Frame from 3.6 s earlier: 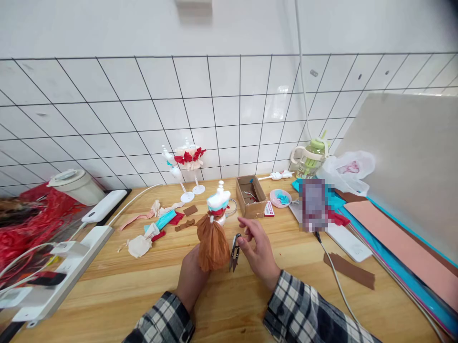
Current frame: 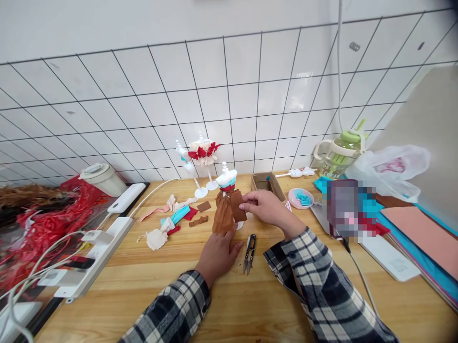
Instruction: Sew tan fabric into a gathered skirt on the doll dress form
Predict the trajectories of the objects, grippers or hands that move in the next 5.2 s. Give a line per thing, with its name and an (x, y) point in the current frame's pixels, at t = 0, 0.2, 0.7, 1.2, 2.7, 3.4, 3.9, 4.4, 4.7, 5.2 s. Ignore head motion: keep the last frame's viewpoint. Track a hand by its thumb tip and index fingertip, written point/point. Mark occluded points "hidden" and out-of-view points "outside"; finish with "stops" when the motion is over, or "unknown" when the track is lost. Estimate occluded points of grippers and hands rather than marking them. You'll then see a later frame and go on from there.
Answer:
black thread snips: (250, 253) (250, 253) (250, 253) (250, 253) (250, 253) (250, 253) (250, 253) (250, 254) (251, 255) (267, 245)
long tan fabric strip: (232, 210) (232, 210) (234, 212) (233, 217) (230, 268) (243, 269) (239, 278) (236, 305) (217, 301) (210, 283)
left hand: (240, 243)/(238, 225) (240, 242)/(238, 224) (240, 243)/(238, 229) (240, 243)/(238, 231) (225, 252)/(230, 248) (230, 258)/(226, 243) (209, 258)/(204, 253) (236, 317)/(231, 314) (215, 305)/(230, 285) (198, 265)/(214, 260)
right hand: (240, 206)/(241, 211) (240, 206)/(240, 209) (241, 205)/(251, 214) (243, 217)/(246, 218) (241, 267)/(240, 267) (271, 254)/(267, 250) (284, 245)/(277, 238) (274, 244)/(264, 238) (264, 259)/(244, 247) (271, 251)/(264, 241)

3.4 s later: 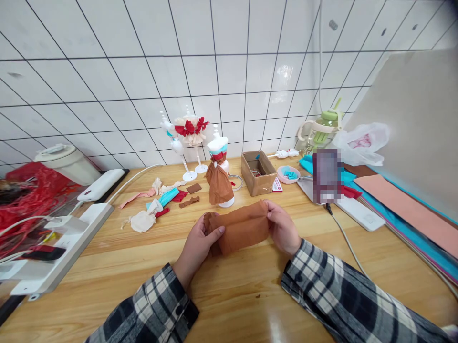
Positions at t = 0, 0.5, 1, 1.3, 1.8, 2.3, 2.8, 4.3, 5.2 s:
black thread snips: (246, 212) (246, 212) (245, 220) (244, 224) (259, 212) (254, 234) (263, 212) (244, 236) (240, 238)
long tan fabric strip: (240, 229) (235, 238) (235, 260) (216, 259) (207, 241) (220, 245) (231, 247) (220, 232) (222, 234)
left hand: (224, 227)/(219, 216) (202, 230)/(196, 228) (234, 276)/(228, 277) (213, 268)/(226, 251) (192, 232)/(208, 229) (212, 256)/(225, 229) (228, 263)/(237, 254) (225, 243)/(226, 227) (226, 236)/(228, 228)
right hand: (265, 217)/(260, 215) (276, 209)/(269, 204) (267, 208)/(256, 205) (257, 228)/(237, 219) (263, 219)/(257, 211) (252, 217)/(243, 237) (249, 215)/(248, 209) (244, 227)/(246, 247) (243, 230)/(247, 248)

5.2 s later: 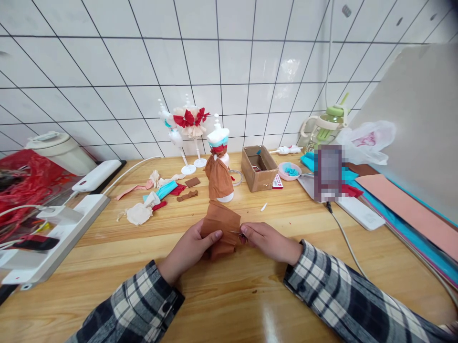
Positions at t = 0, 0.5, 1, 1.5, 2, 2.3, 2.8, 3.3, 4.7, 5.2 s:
left hand: (224, 231)/(226, 223) (224, 234)/(225, 221) (225, 234)/(224, 222) (227, 235)/(223, 217) (222, 230)/(217, 209) (221, 228)/(216, 208) (222, 230)/(218, 211) stops
right hand: (242, 225)/(245, 244) (240, 227)/(245, 243) (239, 228)/(244, 243) (240, 229)/(244, 246) (241, 226)/(245, 244) (242, 225)/(245, 243) (242, 225)/(245, 243) (236, 231)/(244, 244) (240, 226)/(243, 234) (240, 225)/(243, 236)

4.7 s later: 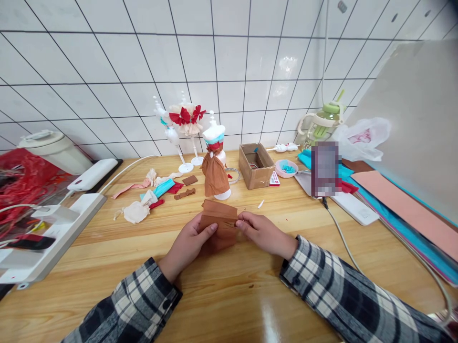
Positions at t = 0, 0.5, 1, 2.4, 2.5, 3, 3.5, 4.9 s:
black thread snips: (233, 222) (234, 224) (232, 225) (228, 229) (228, 229) (227, 231) (231, 227) (231, 232)
long tan fabric strip: (219, 223) (218, 223) (220, 225) (219, 228) (219, 230) (222, 235) (219, 231) (225, 231)
left hand: (218, 224)/(220, 212) (216, 224)/(218, 210) (222, 232)/(223, 220) (221, 231)/(221, 211) (221, 230)/(218, 206) (222, 233)/(216, 203) (219, 227)/(205, 199) (228, 236)/(217, 201)
right hand: (236, 222)/(240, 231) (237, 222)/(240, 233) (234, 224)/(240, 224) (230, 227)/(238, 232) (230, 228)/(238, 232) (232, 226)/(240, 234) (234, 221)/(239, 232) (229, 233)/(236, 233)

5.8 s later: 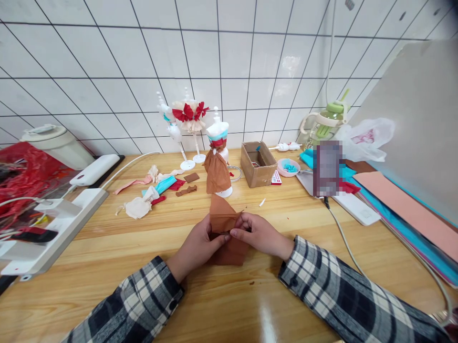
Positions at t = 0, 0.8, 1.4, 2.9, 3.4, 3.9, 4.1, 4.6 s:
black thread snips: (229, 232) (230, 224) (228, 225) (272, 190) (272, 192) (280, 183) (264, 179) (274, 164)
long tan fabric strip: (226, 233) (229, 237) (230, 237) (196, 210) stops
small red and white packet: (276, 177) (276, 177) (276, 177) (275, 175) (271, 187) (276, 195) stops
left hand: (233, 236)/(230, 219) (224, 227)/(220, 204) (226, 229)/(222, 204) (210, 223)/(211, 212) stops
right hand: (229, 233)/(236, 232) (233, 221)/(239, 228) (231, 223)/(238, 230) (283, 195)/(271, 184) (273, 194)/(265, 188) (279, 187)/(273, 175) (271, 181)/(266, 163) (283, 167)/(277, 163)

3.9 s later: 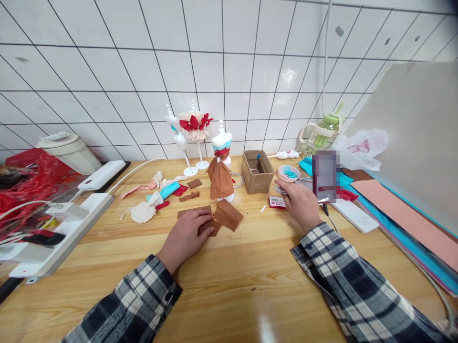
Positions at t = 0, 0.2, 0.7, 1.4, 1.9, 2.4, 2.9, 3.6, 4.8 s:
black thread snips: (281, 190) (265, 186) (275, 171) (281, 201) (267, 205) (281, 187) (276, 165) (279, 170) (271, 164)
long tan fabric strip: (198, 215) (198, 214) (198, 212) (188, 211) (189, 209) (192, 208) (192, 207) (185, 213) (185, 213)
small tan fabric rectangle: (228, 215) (228, 215) (228, 215) (228, 215) (228, 215) (228, 215) (228, 215) (229, 211) (217, 218)
small open cardboard box: (257, 171) (256, 171) (264, 167) stops
left hand: (213, 228)/(215, 219) (214, 226)/(216, 218) (213, 225)/(216, 218) (199, 222)/(211, 218) (203, 223)/(215, 218) (206, 220)/(213, 216) (204, 217)/(206, 212) (232, 246)/(242, 224) (204, 239)/(219, 238)
right hand: (280, 194)/(273, 182) (271, 188)/(267, 171) (283, 174)/(278, 170) (277, 205)/(275, 194) (268, 209)/(264, 206) (280, 188)/(277, 185) (276, 165)/(276, 163) (281, 166)/(276, 162) (277, 170)/(269, 150)

